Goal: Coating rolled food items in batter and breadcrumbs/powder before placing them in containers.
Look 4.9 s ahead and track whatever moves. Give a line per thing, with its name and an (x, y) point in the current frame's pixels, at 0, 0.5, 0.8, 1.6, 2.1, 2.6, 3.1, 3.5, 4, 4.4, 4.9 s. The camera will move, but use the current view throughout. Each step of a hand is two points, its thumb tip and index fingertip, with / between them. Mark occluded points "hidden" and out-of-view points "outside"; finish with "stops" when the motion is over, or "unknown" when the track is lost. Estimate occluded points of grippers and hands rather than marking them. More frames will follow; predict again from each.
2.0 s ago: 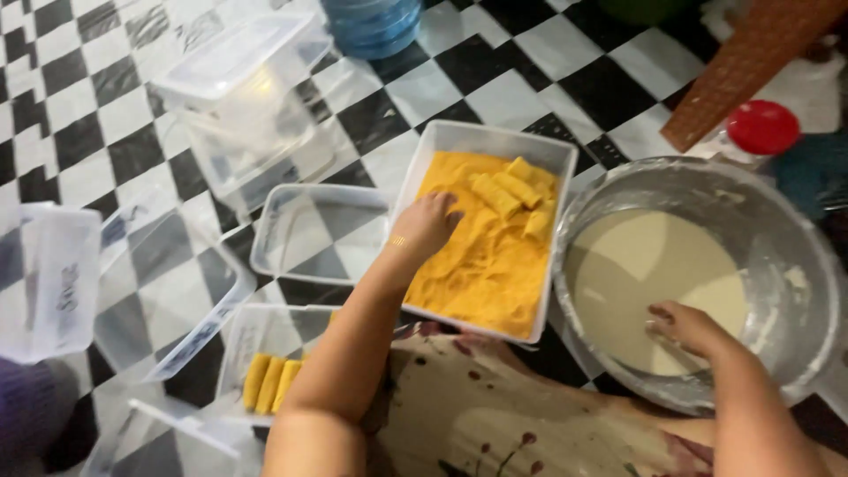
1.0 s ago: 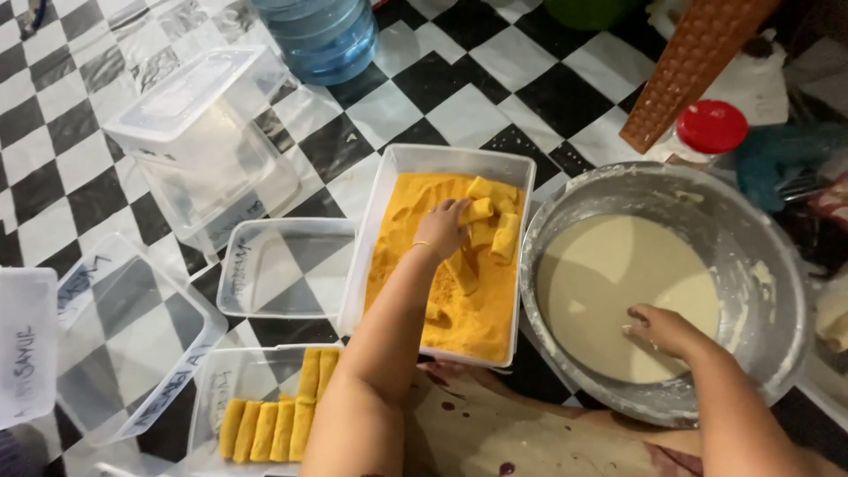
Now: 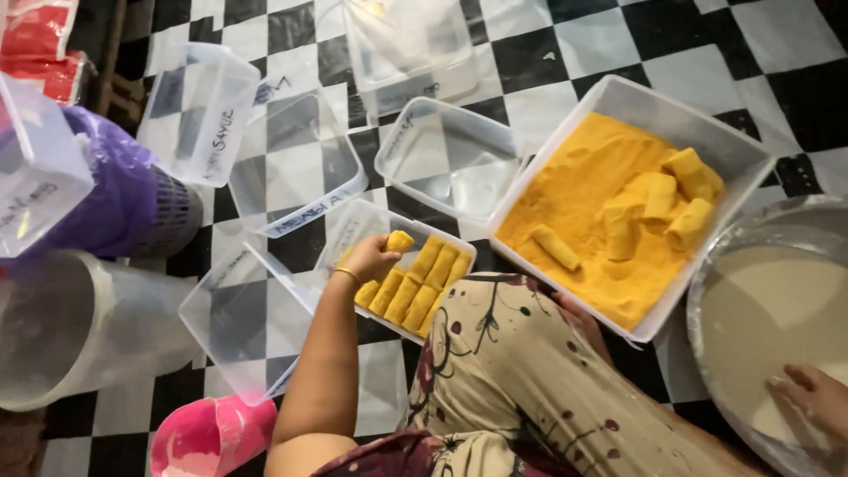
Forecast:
crumb-coated roll: (555, 248) (555, 248) (555, 248) (545, 264) (416, 214) (392, 241) (389, 246) stops
crumb-coated roll: (619, 232) (619, 232) (619, 232) (619, 232) (619, 232) (619, 232) (619, 232) (609, 236) (631, 250) (606, 199) (365, 225)
left hand: (394, 258)/(392, 258) (410, 251)/(398, 242) (411, 253)/(398, 250) (545, 264)/(543, 256) (414, 225)/(417, 202) (389, 248)/(388, 229) (483, 216)/(473, 197) (619, 253)/(597, 226) (626, 269)/(633, 241) (604, 206)/(591, 218) (369, 235)/(362, 233)
right hand: (771, 380)/(794, 372) (774, 389)/(791, 375) (766, 385)/(780, 372) (769, 389)/(776, 378) (777, 384)/(794, 371) (774, 382)/(791, 372) (759, 396)/(772, 382) (764, 397)/(772, 383) (762, 392)/(770, 377) (754, 387)/(763, 372) (771, 384)/(780, 359)

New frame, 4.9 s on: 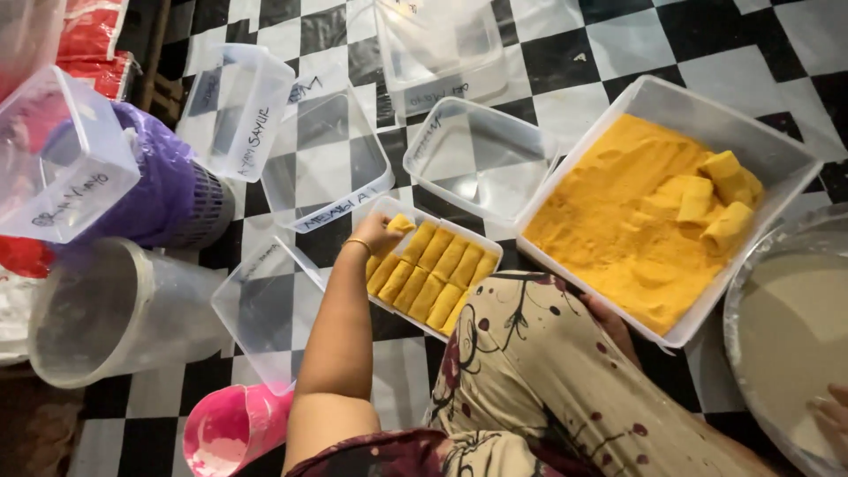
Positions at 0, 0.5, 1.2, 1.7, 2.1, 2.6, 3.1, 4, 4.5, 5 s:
crumb-coated roll: (398, 227) (406, 233) (403, 240) stops
crumb-coated roll: (694, 200) (694, 200) (694, 200) (684, 221) (670, 229) (645, 203) (392, 215) (390, 222) (387, 231) (384, 240)
crumb-coated roll: (726, 227) (726, 227) (726, 227) (726, 227) (726, 227) (726, 227) (726, 227) (726, 227) (726, 227) (706, 232)
left hand: (401, 236)/(393, 234) (407, 239)/(407, 234) (641, 211)/(641, 213) (684, 241)/(676, 214) (667, 242)/(654, 203) (650, 212)/(653, 200) (396, 228)/(393, 205) (394, 227)/(385, 211) (399, 236)/(390, 234) (715, 225)/(704, 223)
right hand: (817, 408)/(827, 382) (816, 415)/(826, 404) (800, 413)/(807, 397) (801, 418)/(811, 401) (799, 418)/(807, 400) (792, 401)/(796, 384) (814, 402)/(830, 390) (802, 403)/(820, 395) (778, 412)/(790, 397) (798, 412)/(801, 389)

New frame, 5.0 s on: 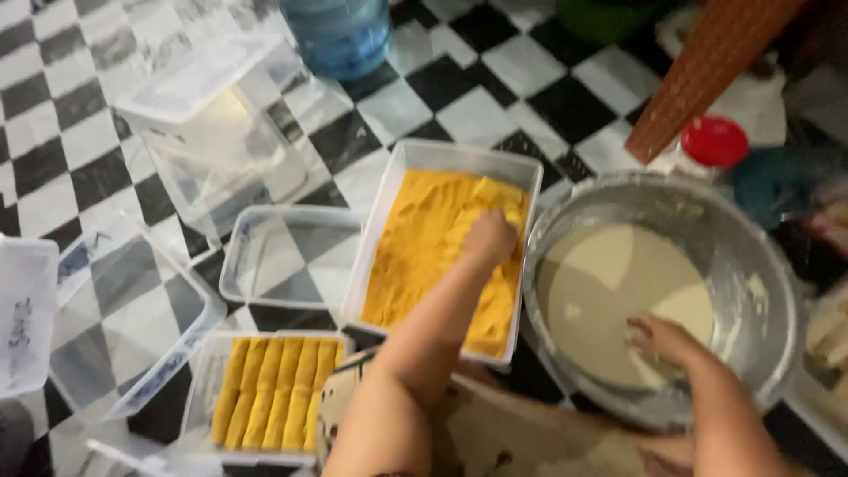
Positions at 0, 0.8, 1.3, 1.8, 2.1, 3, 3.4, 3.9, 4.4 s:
crumb-coated roll: (504, 235) (483, 237) (277, 316) (334, 399) (331, 399) hidden hidden hidden hidden
crumb-coated roll: (496, 193) (496, 193) (496, 193) (496, 193) (496, 193) (504, 203) (479, 255) (441, 249) (350, 283)
crumb-coated roll: hidden (520, 202) (520, 202) (520, 202) (520, 205) (520, 213) (487, 268) stops
left hand: (505, 228)/(500, 228) (485, 242)/(494, 211) (290, 320)/(280, 292) (343, 402)/(339, 371) (340, 395)/(333, 372) (514, 215)/(505, 206) (483, 264)/(468, 255) (450, 245)/(447, 245) (357, 291)/(351, 267)
right hand: (635, 341)/(631, 321) (638, 347)/(640, 331) (642, 338)/(645, 326) (658, 345)/(660, 331) (653, 337)/(654, 328) (629, 340)/(625, 325) (628, 342)/(629, 326) (628, 340)/(629, 325) (638, 336)/(639, 323)

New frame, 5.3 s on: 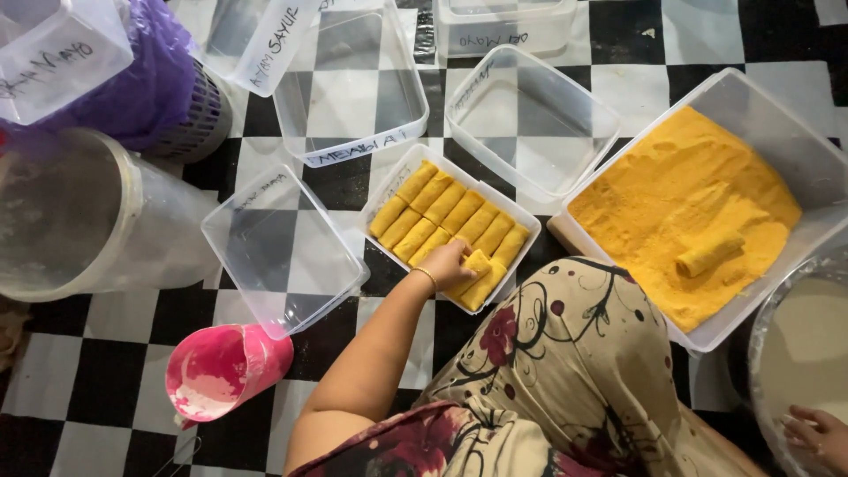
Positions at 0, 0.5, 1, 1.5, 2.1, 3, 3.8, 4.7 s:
crumb-coated roll: (710, 253) (710, 253) (710, 253) (700, 261) (709, 281) (447, 253) hidden hidden
left hand: (471, 276)/(468, 257) (465, 266)/(468, 255) (492, 273)/(497, 264) (720, 258)/(694, 250) (692, 294)/(722, 272) (452, 260)/(447, 244) (748, 217)/(777, 152) (719, 265)/(719, 244)
right hand: (785, 418)/(788, 404) (783, 421)/(787, 411) (781, 431)/(784, 418) (782, 426)/(788, 413) (794, 440)/(800, 424) (781, 422)/(797, 414) outside outside

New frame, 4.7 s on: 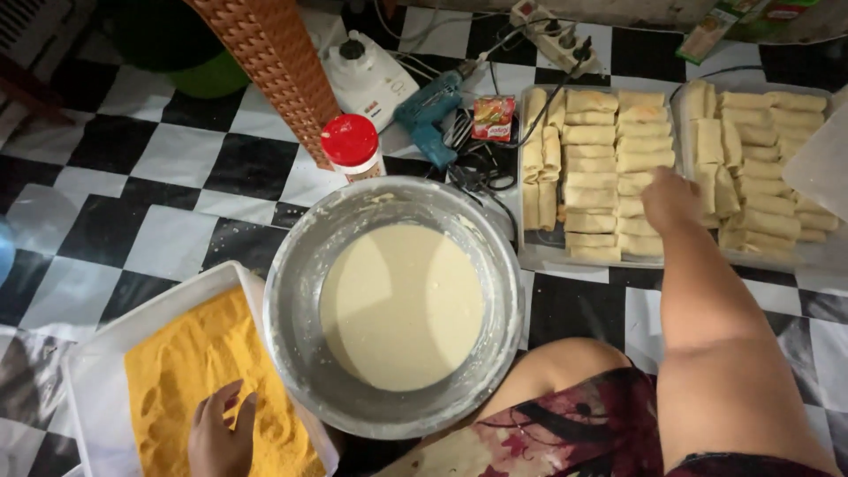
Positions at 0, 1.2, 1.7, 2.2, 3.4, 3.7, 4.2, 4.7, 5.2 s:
rolled pastry: (666, 205) (431, 269) (432, 264) (306, 398) (264, 406) (290, 377) (291, 399) (202, 329) (202, 329)
rolled pastry: hidden hidden hidden hidden (640, 200) (560, 216) (446, 238) (406, 305) (384, 314)
left hand: (254, 405)/(238, 393) (271, 379)/(260, 368) (273, 376)/(244, 374) (260, 384)/(280, 409) (277, 420)/(258, 423) (303, 391)/(284, 382) (285, 403)/(284, 402) (187, 381)/(183, 379) (264, 379)/(242, 376)
right hand: (647, 192)/(655, 179) (397, 265)/(390, 268) (389, 251)/(390, 266) (283, 395)/(278, 392) (637, 217)/(623, 199) (598, 214)/(595, 199) (443, 248)/(443, 228) (395, 297)/(391, 294) (355, 320)/(360, 324)

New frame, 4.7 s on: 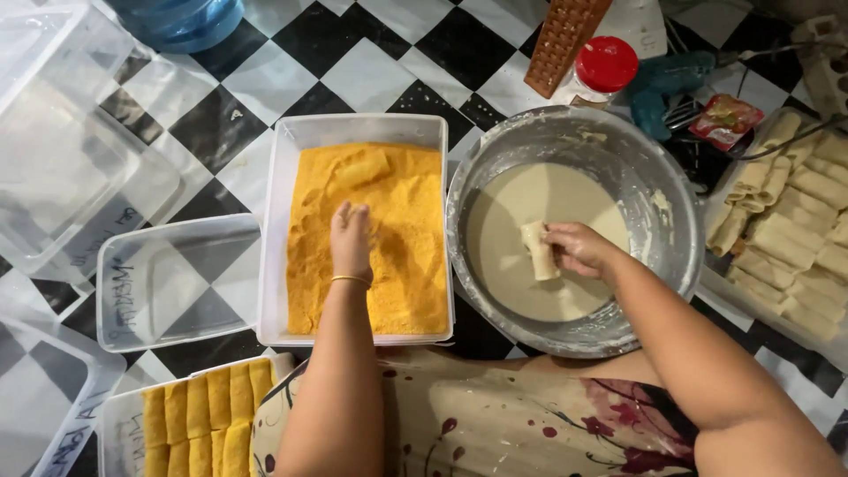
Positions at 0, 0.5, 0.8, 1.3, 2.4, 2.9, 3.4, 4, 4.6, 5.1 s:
rolled pastry: (539, 250) (538, 244) (551, 222) (417, 278) (410, 257) (418, 257) (393, 227) (413, 175) stops
rolled pastry: hidden hidden hidden hidden hidden (561, 221) (558, 245) (599, 225) (478, 239) (405, 274)
left hand: (364, 203)/(352, 200) (403, 240)/(382, 228) (406, 259)/(375, 242) (404, 245)/(397, 266) (376, 219)/(385, 226) (414, 281)/(408, 251) (410, 249)/(395, 233) (390, 226)/(368, 221) (411, 253)/(396, 251) (425, 275)/(393, 259)
right hand: (544, 237)/(537, 233) (526, 232)/(524, 239) (541, 219)/(541, 208) (451, 222)/(446, 216) unknown

